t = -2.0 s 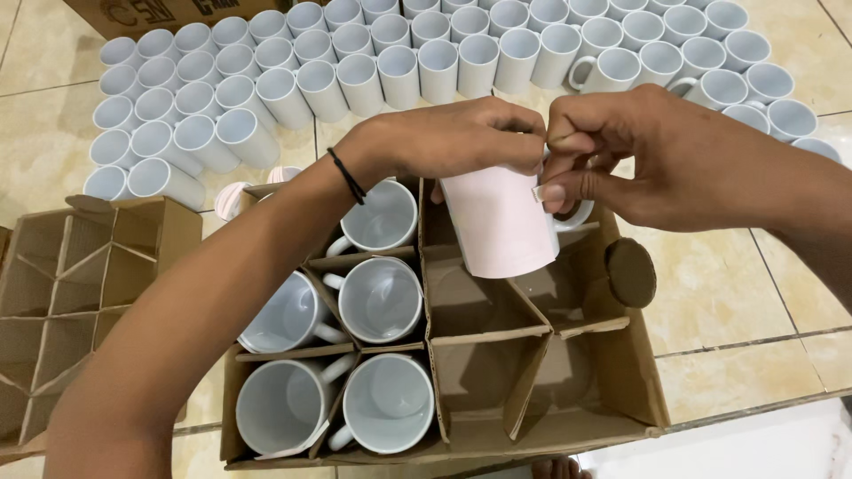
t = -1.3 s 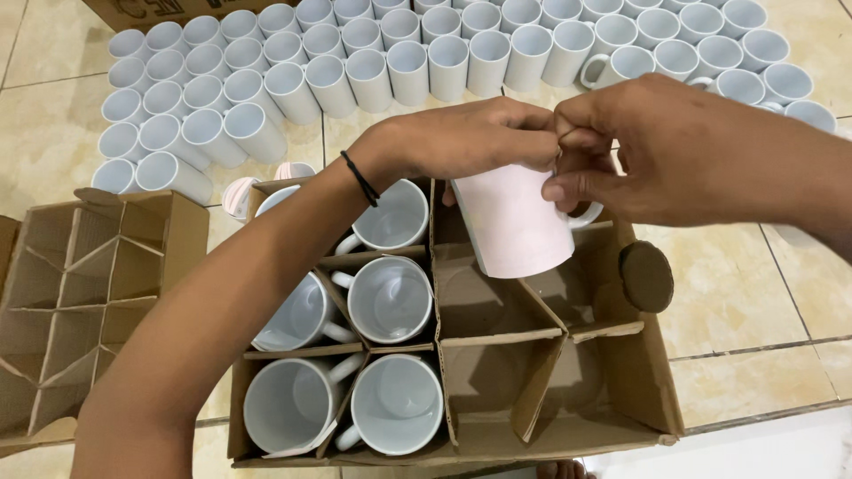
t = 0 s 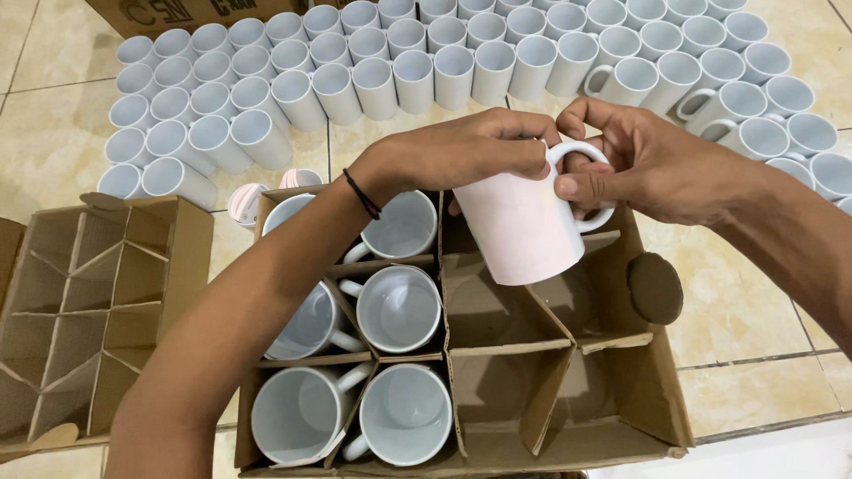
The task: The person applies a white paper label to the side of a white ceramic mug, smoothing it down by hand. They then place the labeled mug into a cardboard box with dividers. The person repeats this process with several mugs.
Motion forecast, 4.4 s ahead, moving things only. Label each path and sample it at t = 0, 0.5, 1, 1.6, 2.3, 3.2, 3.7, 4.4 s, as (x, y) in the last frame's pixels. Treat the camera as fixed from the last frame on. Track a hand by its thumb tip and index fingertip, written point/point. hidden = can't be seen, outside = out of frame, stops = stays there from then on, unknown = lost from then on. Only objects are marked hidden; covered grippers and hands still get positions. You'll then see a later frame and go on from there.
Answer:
white ceramic mug: (520, 217) (524, 216) (524, 218) (536, 220) (531, 125) (138, 124) (71, 216) (153, 208)
pale pink paper label: (516, 228) (520, 226) (521, 228) (533, 229) (514, 171) hidden hidden hidden
left hand: (547, 171)/(546, 182) (548, 172)/(538, 180) (547, 172)/(527, 176) (565, 156)/(550, 184) (470, 62)/(507, 31) (84, 138)/(85, 88) (54, 234)/(41, 207) (141, 219)/(123, 197)
right hand: (561, 195)/(572, 160) (567, 195)/(584, 154) (565, 206)/(599, 159) (548, 199)/(606, 156) (571, 141)/(542, 104) (326, 144)/(247, 101) (234, 187)/(227, 185) (256, 170)/(258, 170)

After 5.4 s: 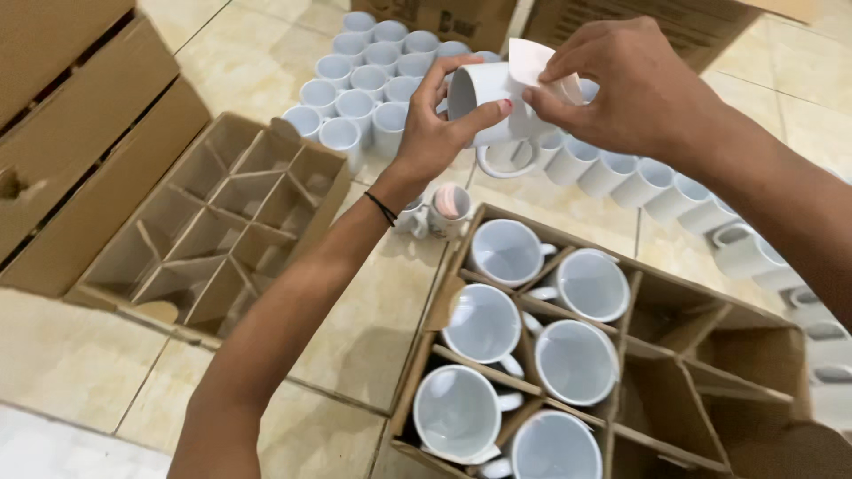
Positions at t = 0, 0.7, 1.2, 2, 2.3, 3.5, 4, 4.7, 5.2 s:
white ceramic mug: (503, 104) (849, 256) (782, 274) (743, 263) (741, 264) (719, 285) stops
pale pink paper label: (539, 72) outside (828, 253) (772, 230) (772, 236) (731, 275) stops
left hand: (508, 114)/(487, 75) outside/(826, 204) (833, 225)/(776, 236) (772, 220)/(717, 229) (764, 230)/(721, 229) (713, 290)/(725, 238) (714, 300)/(729, 239) stops
right hand: (527, 105)/(541, 97) outside (821, 264)/(796, 231) (811, 245)/(739, 252) (799, 255)/(743, 238) (733, 317)/(735, 261) (735, 323)/(737, 264) (731, 325)/(735, 266) (729, 328)/(735, 265)

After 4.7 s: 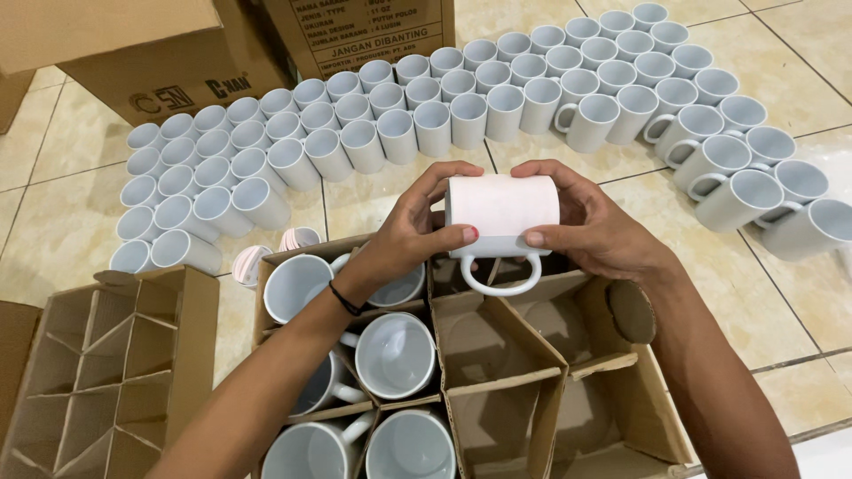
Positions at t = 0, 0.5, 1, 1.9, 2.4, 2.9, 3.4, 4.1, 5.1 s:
right hand: (531, 245)/(517, 186) (530, 250)/(516, 186) (571, 207)/(522, 159) (617, 326)/(619, 301) (626, 324)/(621, 325) (628, 336)/(636, 327) (636, 347)/(649, 335) (527, 263)/(582, 286) (515, 257)/(575, 271)

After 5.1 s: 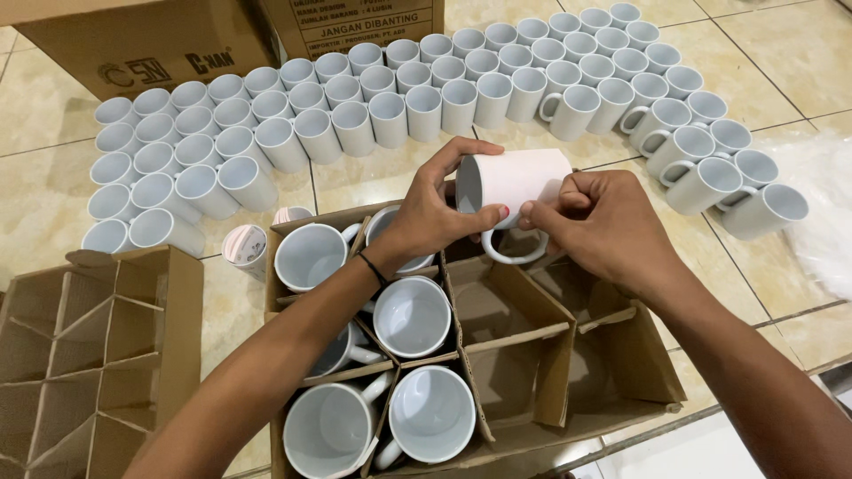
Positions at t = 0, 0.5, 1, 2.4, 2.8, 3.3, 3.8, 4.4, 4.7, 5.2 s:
white ceramic mug: (515, 189) (515, 186) (521, 190) (527, 179) (527, 179) (527, 174) (527, 176) (525, 176) (527, 192) (530, 195)
pale pink paper label: (522, 182) (520, 180) (524, 183) (530, 172) (531, 172) (530, 168) (530, 169) (527, 169) (533, 189) (532, 200)
left hand: (501, 213)/(496, 154) (499, 209)/(493, 152) (499, 213)/(498, 160) (508, 213)/(497, 147) (510, 216)/(500, 150) (508, 210)/(495, 147) (508, 211)/(496, 145) (503, 206)/(494, 144) (507, 229)/(508, 165) (502, 192)/(508, 131)
right hand: (529, 216)/(588, 225) (533, 221)/(586, 244) (524, 215)/(573, 140) (546, 219)/(591, 158) (549, 225)/(591, 163) (553, 212)/(596, 163) (548, 215)/(593, 165) (569, 205)/(590, 160) (573, 160)/(539, 171) (577, 170)/(555, 167)

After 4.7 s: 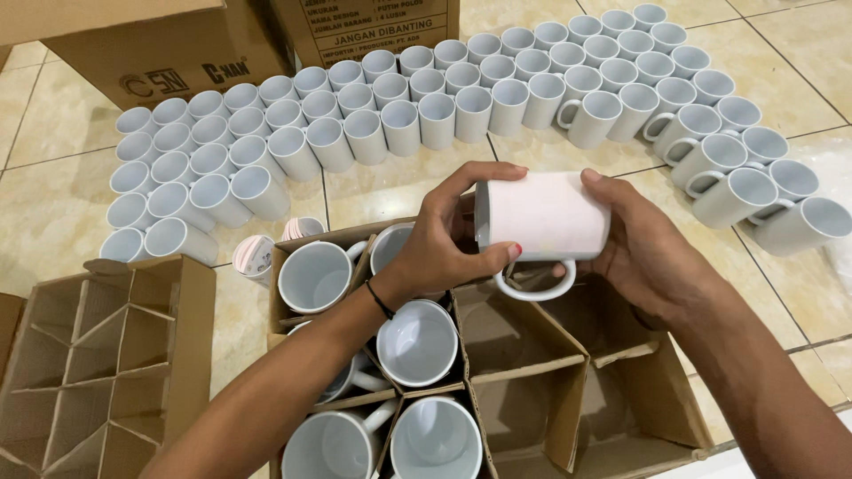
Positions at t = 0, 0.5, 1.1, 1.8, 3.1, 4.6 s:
white ceramic mug: (541, 217) (544, 221) (533, 225) (520, 238) (527, 244) (529, 258)
pale pink paper label: (547, 213) (545, 226) (533, 229) (520, 243) (526, 249) (530, 265)
left hand: (517, 258)/(520, 189) (513, 221)/(520, 154) (504, 192)/(508, 200) (501, 201)/(510, 204) (511, 208)/(515, 211) (512, 221)/(525, 214)
right hand: (590, 183)/(554, 192) (595, 194)/(571, 188) (583, 198)/(575, 199) (642, 297)/(640, 289) (644, 329)/(633, 323) (560, 221)/(512, 227)

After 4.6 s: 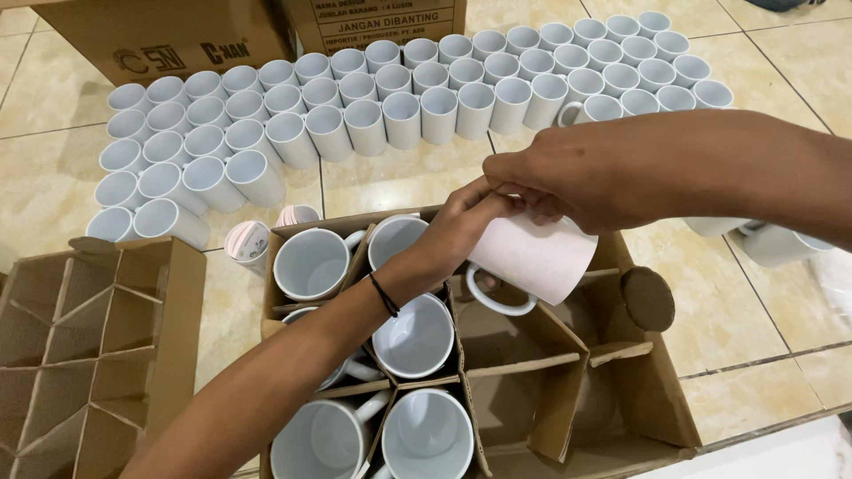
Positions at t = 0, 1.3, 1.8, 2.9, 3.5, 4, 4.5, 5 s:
left hand: (518, 211)/(530, 206) (514, 205)/(535, 200) (515, 208)/(514, 214) (517, 212)/(521, 214) stops
right hand: (567, 213)/(518, 217) (538, 203)/(531, 212) (531, 228)/(535, 202) (541, 226)/(563, 223) (534, 226)/(572, 224) (539, 231)/(571, 229) (538, 228)/(574, 227) (542, 223)/(582, 214)

